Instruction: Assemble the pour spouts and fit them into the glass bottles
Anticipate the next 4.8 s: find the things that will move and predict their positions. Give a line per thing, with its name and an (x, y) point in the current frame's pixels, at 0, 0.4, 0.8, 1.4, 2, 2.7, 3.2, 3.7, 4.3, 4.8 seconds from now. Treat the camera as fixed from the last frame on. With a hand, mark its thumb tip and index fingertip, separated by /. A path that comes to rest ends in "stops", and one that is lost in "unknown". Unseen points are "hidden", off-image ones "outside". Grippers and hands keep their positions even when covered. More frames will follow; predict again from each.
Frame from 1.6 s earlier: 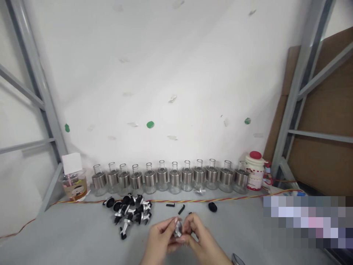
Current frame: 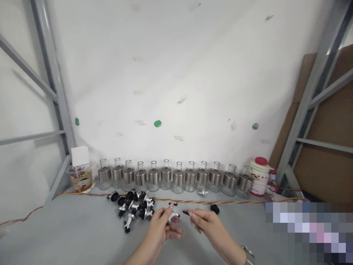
silver pour spout with black stopper: (173, 217) (183, 227) (180, 223) (182, 227) (181, 230) (169, 218) (153, 201) (168, 204) stops
black plastic lever strip: (186, 213) (187, 222) (186, 223) (191, 231) (184, 234) hidden hidden hidden hidden hidden
round black rubber stopper: (215, 209) (215, 209) (215, 209) (215, 209) (215, 209) (215, 209) (215, 209) (176, 225) (168, 221) (174, 217)
silver spout body: (203, 192) (203, 192) (203, 192) (203, 192) (203, 192) (203, 192) (203, 192) (203, 192) (195, 201) (196, 208)
left hand: (174, 203)/(173, 212) (179, 214)/(181, 224) (183, 216)/(180, 223) (183, 223)/(183, 232) (183, 217)/(177, 231) (175, 217)/(169, 216) (152, 209)/(158, 199) (180, 213)/(181, 215) (174, 205)/(174, 210) (182, 221)/(178, 208)
right hand: (190, 213)/(186, 221) (193, 219)/(193, 214) (189, 223)/(192, 225) (196, 233)/(195, 236) (193, 241)/(189, 239) (206, 209)/(200, 211) (215, 209)/(213, 204) (189, 216)/(183, 205) (194, 199)/(193, 200) (201, 206)/(193, 206)

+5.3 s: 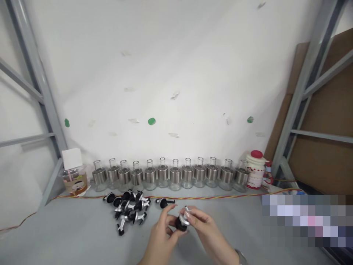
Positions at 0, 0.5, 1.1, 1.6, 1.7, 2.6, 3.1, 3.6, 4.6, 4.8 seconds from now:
round black rubber stopper: (181, 225) (175, 213) (178, 219) (182, 234) (183, 233) (181, 233) (183, 228) (184, 228) (171, 214) (169, 211)
silver spout body: (185, 217) (179, 208) (175, 212) (178, 225) (178, 225) hidden hidden hidden (183, 233) (175, 215)
left hand: (183, 230)/(176, 207) (177, 218)/(177, 207) (181, 222)/(176, 220) (183, 228)/(176, 233) (184, 227)/(176, 233) (180, 217)/(174, 234) (186, 226)/(179, 235) (180, 217)/(180, 234) (181, 223)/(182, 235) (175, 208)/(174, 209)
right hand: (188, 215)/(184, 213) (190, 213)/(183, 201) (187, 232)/(178, 210) (183, 249)/(176, 220) (182, 249)/(176, 221) (177, 249)/(180, 231) (183, 238)/(184, 227) (181, 242)/(179, 223) (186, 220)/(192, 236) (191, 209)/(190, 208)

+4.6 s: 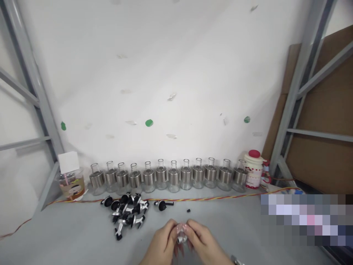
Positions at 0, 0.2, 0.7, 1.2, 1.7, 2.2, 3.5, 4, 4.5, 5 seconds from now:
round black rubber stopper: (169, 216) (167, 214) (168, 219) (169, 224) (168, 226) hidden hidden hidden hidden (173, 225)
silver spout body: (181, 236) (173, 217) (175, 222) (177, 227) (175, 229) hidden (177, 226) (186, 237) (177, 218) (173, 219)
small black spout cap: (189, 211) (189, 211) (189, 209) (180, 226) (179, 229) (177, 231) (181, 229) (186, 232) (169, 214) (173, 214)
black plastic lever strip: (170, 204) (170, 204) (170, 204) (170, 204) (170, 204) (170, 204) (170, 204) (170, 204) (169, 204) (176, 210)
left hand: (179, 225)/(181, 238) (173, 211)/(172, 211) unknown
right hand: (185, 222)/(191, 238) (190, 211)/(189, 209) (188, 207)/(191, 212) (182, 221)/(185, 219) (177, 225)/(183, 223) (183, 233)/(182, 229) (181, 232)/(184, 227) (189, 208)/(184, 208) (172, 204)/(171, 204) (187, 209)/(195, 213)

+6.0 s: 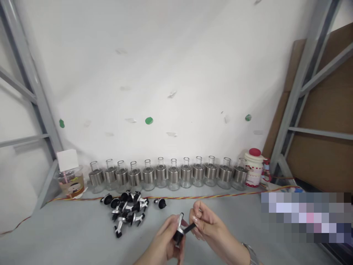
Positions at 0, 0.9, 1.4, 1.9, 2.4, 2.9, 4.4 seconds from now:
round black rubber stopper: (178, 237) (179, 249) (179, 256) (175, 252) (174, 253) (174, 251) (165, 236)
silver spout body: (180, 225) (184, 234) (184, 246) (181, 243) (179, 241) (179, 236) hidden
black plastic lever strip: (189, 228) (189, 231) (189, 237) (185, 234) (185, 232) (184, 228) hidden
left hand: (178, 216)/(184, 227) (187, 230)/(186, 244) (184, 228)/(187, 236) (184, 234)/(182, 231) (183, 223)/(180, 241) (180, 219)/(183, 232) (182, 222)/(171, 242)
right hand: (196, 218)/(200, 218) (193, 219)/(199, 221) (195, 226)/(197, 231) (195, 228)/(195, 233) (185, 218)/(186, 239) (185, 218)/(184, 236) (194, 204)/(188, 217)

